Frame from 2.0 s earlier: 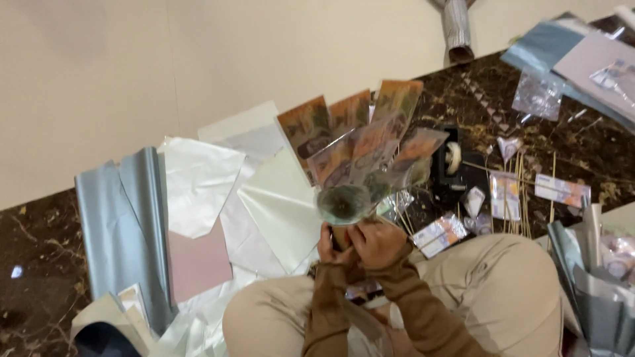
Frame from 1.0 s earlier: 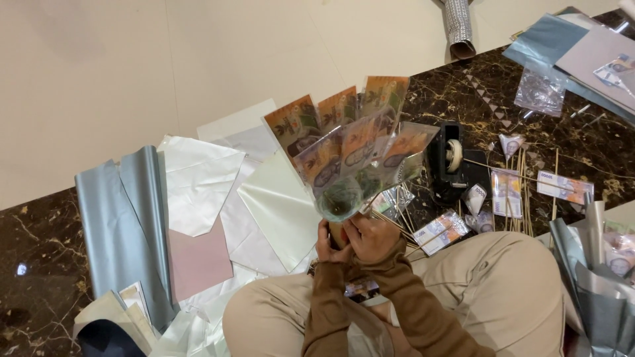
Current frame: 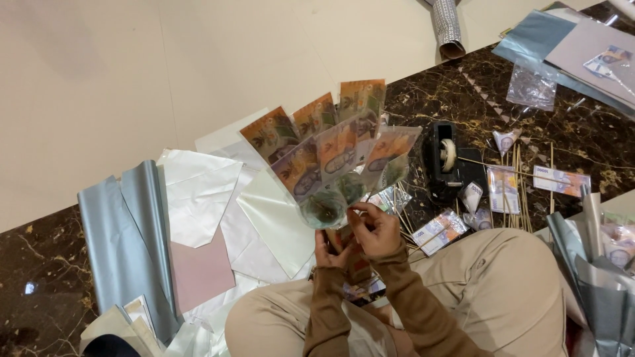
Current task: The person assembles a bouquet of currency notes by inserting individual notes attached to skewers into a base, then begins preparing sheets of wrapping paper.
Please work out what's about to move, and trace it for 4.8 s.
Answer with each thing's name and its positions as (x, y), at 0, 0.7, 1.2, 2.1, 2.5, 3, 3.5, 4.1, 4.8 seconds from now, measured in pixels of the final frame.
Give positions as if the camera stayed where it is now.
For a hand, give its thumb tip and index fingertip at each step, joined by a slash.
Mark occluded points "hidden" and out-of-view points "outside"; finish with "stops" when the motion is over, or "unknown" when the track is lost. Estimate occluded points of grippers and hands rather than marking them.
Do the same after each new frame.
banknote bouquet with cardboard base: (337, 180) (336, 178) (337, 180) (347, 182) (337, 180) (348, 190) (356, 192) stops
left hand: (357, 240)/(323, 216) (356, 239)/(329, 221) (364, 244)/(336, 216) (358, 246)/(328, 220) (362, 240)/(329, 219) (359, 243)/(341, 247) (363, 244)/(349, 245) (364, 244)/(346, 228) (368, 244)/(346, 246)
right hand: (352, 213)/(350, 209) (354, 212)/(355, 207) (335, 219)/(338, 215) (342, 229)/(348, 221) (409, 222)/(408, 211) (444, 131)/(447, 117) (335, 133)/(336, 113) (342, 115)/(337, 98) (397, 171)/(377, 162)

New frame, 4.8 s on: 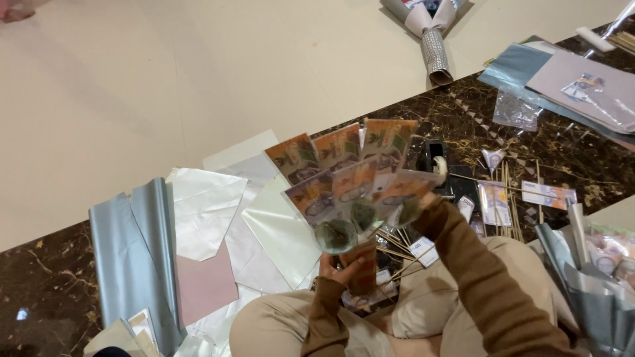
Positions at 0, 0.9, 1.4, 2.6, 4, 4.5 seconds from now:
left hand: (369, 258)/(347, 260) (365, 261)/(349, 249) (363, 258)/(346, 232) (331, 227)/(332, 228) (359, 263)/(344, 248) (373, 264)/(348, 241)
right hand: (394, 187)/(375, 179) (387, 219)/(391, 216) (373, 268)/(367, 228) (358, 280)/(356, 237) (398, 246)/(397, 220) (417, 186)/(413, 181)

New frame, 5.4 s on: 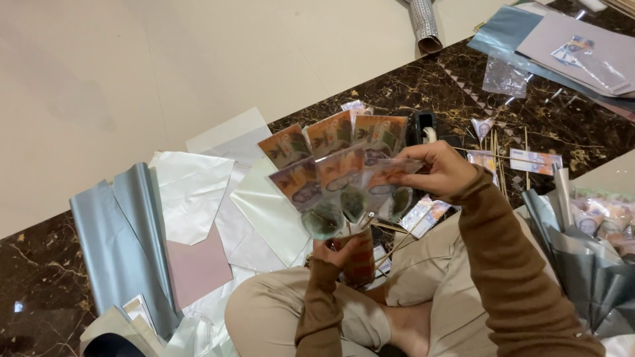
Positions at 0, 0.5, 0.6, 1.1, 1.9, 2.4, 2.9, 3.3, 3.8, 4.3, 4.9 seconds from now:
left hand: (357, 242)/(331, 229) (353, 230)/(324, 226) (354, 230)/(325, 224) (350, 235)/(329, 234) (360, 243)/(345, 255) (356, 238)/(330, 256) (357, 243)/(341, 234) (364, 242)/(346, 227) (360, 243)/(341, 229) (362, 248)/(353, 246) (361, 246)/(346, 231)
right hand: (391, 176)/(389, 174) (387, 181)/(386, 179) (384, 180)/(384, 178) (384, 179)/(382, 178) (395, 178)/(390, 172) (444, 146)/(435, 132) (357, 222)/(360, 215) (358, 222)/(362, 219) (372, 225)/(378, 220) (354, 235)/(349, 229) (359, 232)/(356, 224)

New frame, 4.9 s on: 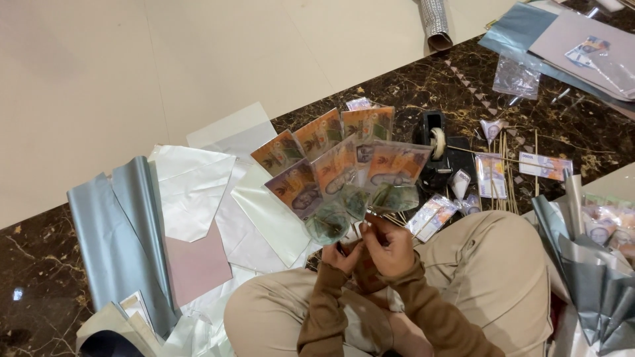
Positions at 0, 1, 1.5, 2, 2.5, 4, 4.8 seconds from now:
banknote bouquet with cardboard base: (349, 190) (351, 191) (350, 189) (350, 192) (349, 196) (325, 171) (371, 179)
left hand: (366, 243)/(350, 228) (378, 241)/(359, 236) (371, 251)/(353, 236) (350, 247)/(304, 228) (348, 235)/(313, 230) (346, 222)/(306, 196) (310, 238)/(305, 226)
right hand: (366, 229)/(363, 221) (360, 227)/(366, 217) (356, 226)/(359, 216) (359, 228)/(365, 225) (356, 229)/(362, 226) (353, 262)/(361, 226) (367, 229)/(390, 218)

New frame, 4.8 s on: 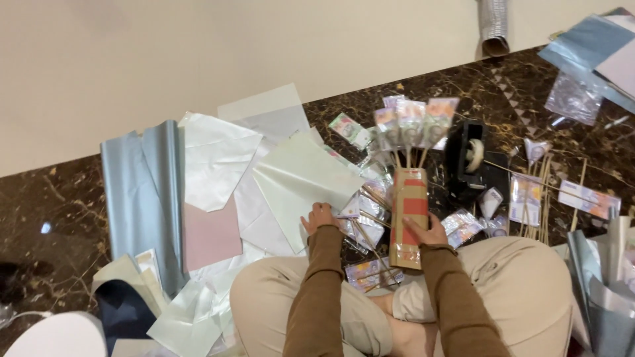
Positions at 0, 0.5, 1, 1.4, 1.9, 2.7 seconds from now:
pink wrapping paper sheet: (212, 234) (212, 234) (212, 234) (202, 241) (348, 241) (426, 254)
white glossy wrapping paper sheet: (218, 159) (218, 159) (218, 159) (217, 169) (350, 163) (397, 167)
left hand: (333, 221)/(330, 208) (253, 208)/(245, 202) (230, 248)/(215, 239) (229, 237)/(222, 235) (384, 265)/(379, 251) (382, 247)/(369, 213)
right hand: (395, 221)/(419, 215) (411, 236)/(423, 215) (400, 245)/(403, 228) (397, 243)/(401, 226) (386, 238)/(401, 235) (453, 246)/(476, 237)

